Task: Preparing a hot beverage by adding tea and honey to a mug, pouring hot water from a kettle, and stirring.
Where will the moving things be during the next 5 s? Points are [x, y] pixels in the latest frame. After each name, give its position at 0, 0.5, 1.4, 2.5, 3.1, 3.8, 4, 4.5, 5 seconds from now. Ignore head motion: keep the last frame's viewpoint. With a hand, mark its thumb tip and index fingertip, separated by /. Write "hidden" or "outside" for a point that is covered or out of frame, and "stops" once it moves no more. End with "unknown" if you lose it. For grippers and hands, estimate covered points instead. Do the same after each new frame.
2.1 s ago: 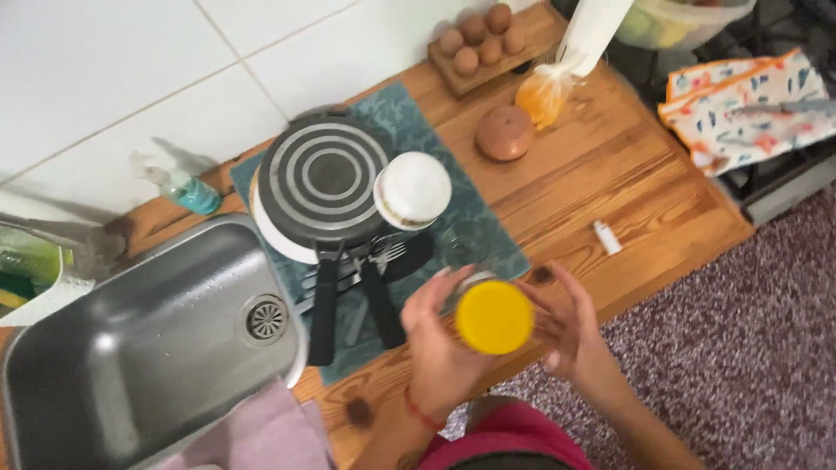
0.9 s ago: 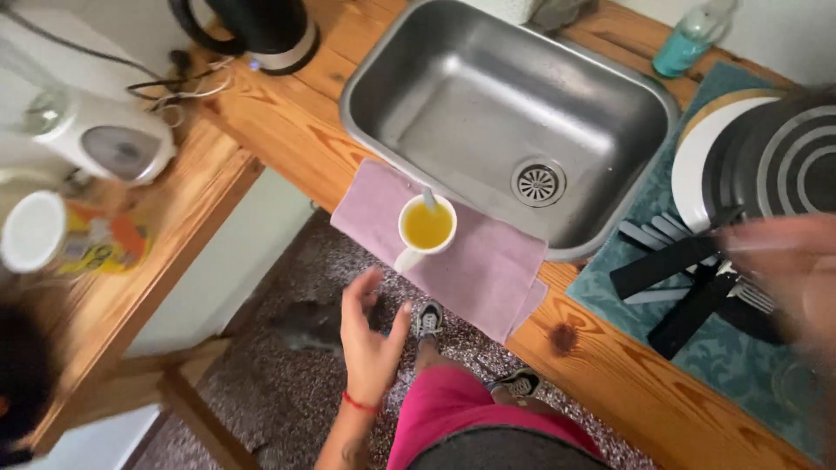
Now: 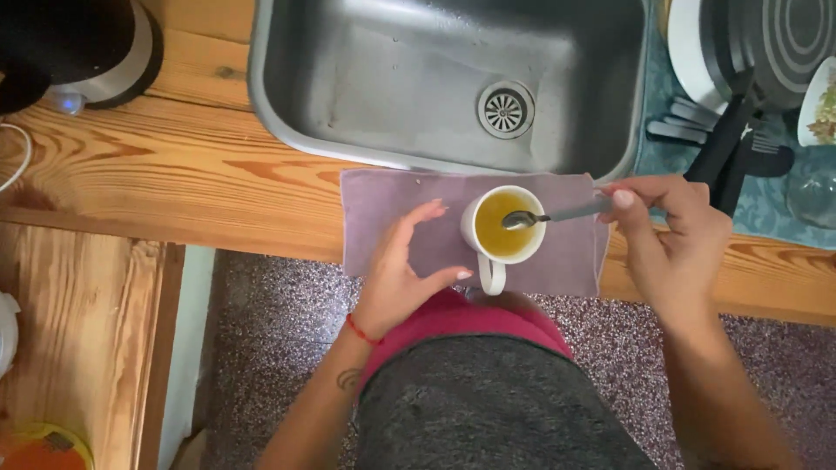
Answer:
teaspoon with gray handle: [562, 214] [516, 216] [514, 212] [520, 219] [517, 223] [513, 229] hidden hidden hidden
left hand: [472, 278]/[438, 203] [523, 281]/[476, 181] [512, 273]/[487, 189] [483, 282]/[459, 259] [436, 250]/[435, 225] [433, 271]/[381, 196] [421, 270]/[367, 204] [420, 237]/[365, 175] [403, 217]/[385, 173]
right hand: [614, 186]/[606, 186] [512, 220]/[514, 208] [521, 211]/[521, 207] [526, 218]/[525, 215] [499, 214]/[495, 207] [518, 230]/[514, 222] [495, 230]/[492, 220] [496, 235]/[496, 226] [508, 241]/[506, 235]

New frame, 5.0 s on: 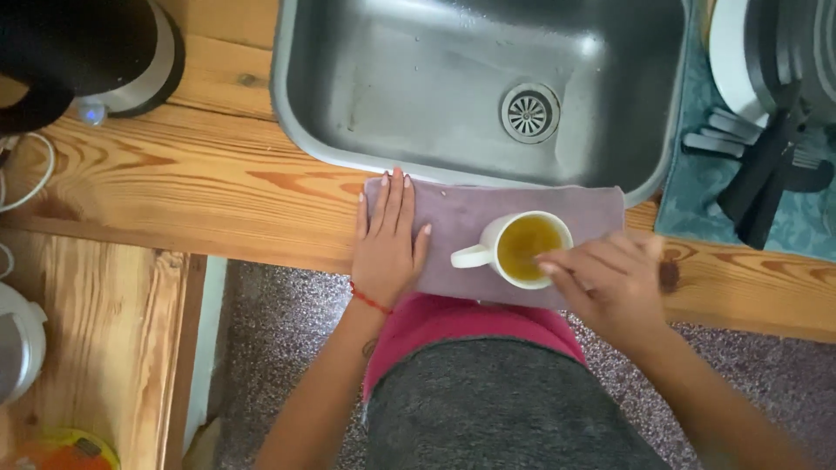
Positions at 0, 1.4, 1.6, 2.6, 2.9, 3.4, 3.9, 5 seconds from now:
teaspoon with gray handle: hidden [532, 236] [537, 264] [536, 239] [552, 245] [534, 237] [521, 241] [538, 253]
right hand: [542, 262]/[541, 255] [541, 236]/[538, 228] [540, 264]/[541, 259] [541, 240]/[540, 231] [561, 245]/[554, 236] [541, 236]/[538, 229] [535, 241]/[529, 235] [552, 254]/[549, 247]

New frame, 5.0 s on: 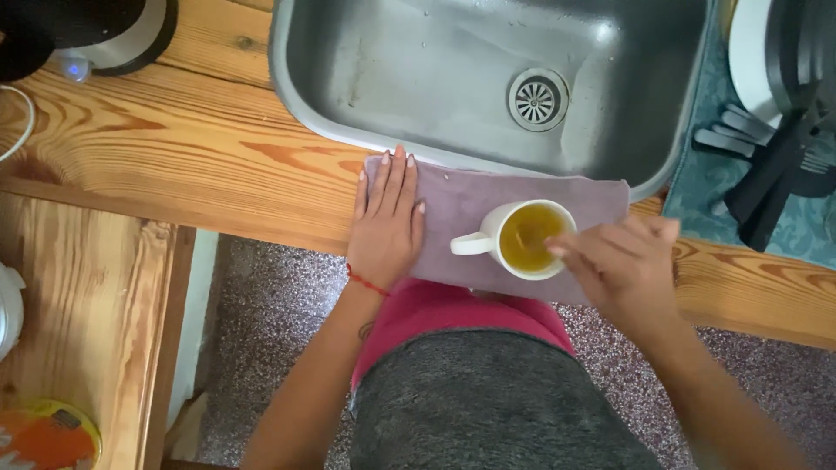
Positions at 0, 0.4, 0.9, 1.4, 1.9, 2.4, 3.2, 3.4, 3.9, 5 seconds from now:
teaspoon with gray handle: [539, 244] [538, 248] [546, 235] [548, 227] [536, 229] [529, 238] [536, 222] [536, 252] [553, 238] [590, 237]
right hand: [554, 246]/[552, 238] [550, 254]/[547, 245] [563, 233]/[560, 226] [557, 229]/[556, 223] [544, 229]/[546, 225] [536, 248]/[535, 240] [542, 221]/[537, 216] [546, 253]/[542, 247] [559, 244]/[556, 235] [654, 232]/[637, 238]

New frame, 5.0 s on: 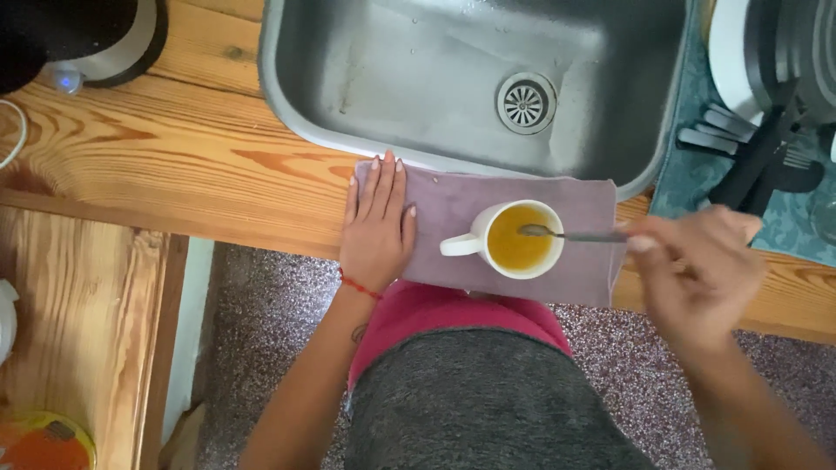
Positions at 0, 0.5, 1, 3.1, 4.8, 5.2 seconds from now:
teaspoon with gray handle: [577, 235] [599, 220] [623, 236] hidden hidden hidden
left hand: [412, 206]/[401, 163] [415, 207]/[405, 165] [418, 210]/[410, 165] [419, 213]/[431, 211] unknown
right hand: [638, 229]/[622, 235] [656, 198]/[643, 201] [672, 245]/[656, 252] [510, 254]/[501, 252] [727, 341]/[733, 337] [710, 327]/[727, 311]

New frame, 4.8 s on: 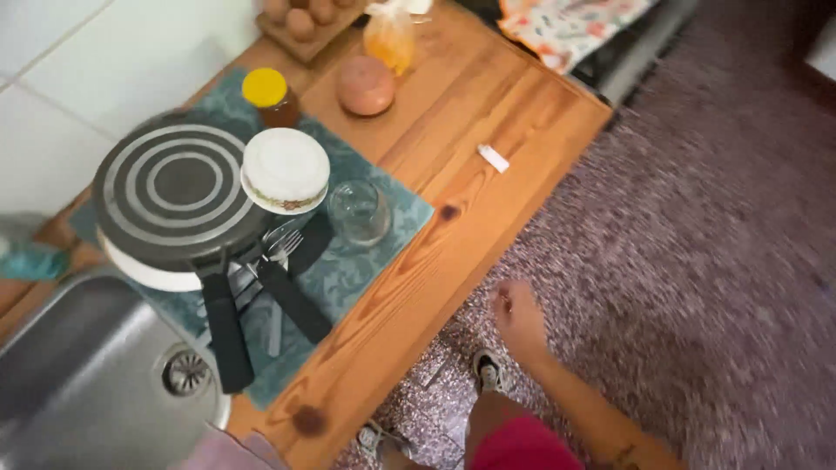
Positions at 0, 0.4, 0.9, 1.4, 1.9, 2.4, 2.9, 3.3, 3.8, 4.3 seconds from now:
wooden drawer with white front: hidden hidden [567, 285] [570, 297] [567, 297] [575, 312] [575, 317] [586, 287] [501, 232] [501, 232]
metal straw: hidden hidden [530, 245] [530, 245] [530, 245] [530, 245] [536, 247] [599, 287] [575, 326] [389, 360]
right hand: [491, 302]/[495, 290] [507, 270]/[501, 247] [612, 357]/[607, 333] [641, 375]/[636, 358] [643, 387]/[639, 382] [661, 391]/[666, 398] [674, 408]/[672, 410] [656, 355]/[656, 351] [626, 341]/[583, 303] [376, 331]/[392, 362]

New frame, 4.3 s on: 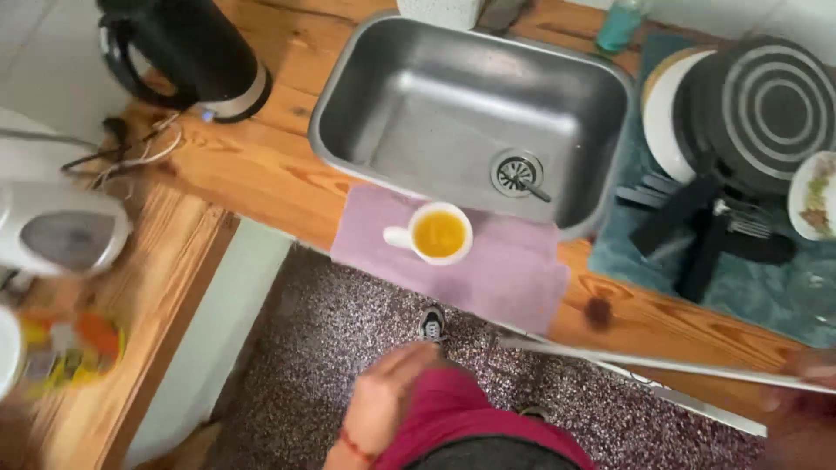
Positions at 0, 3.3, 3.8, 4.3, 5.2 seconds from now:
metal straw: [666, 366] hidden hidden [422, 277] [363, 253]
right hand: [780, 366]/[768, 396] [607, 365]/[612, 376] [602, 358]/[608, 369] [575, 320]/[576, 353] [578, 325]/[580, 337]

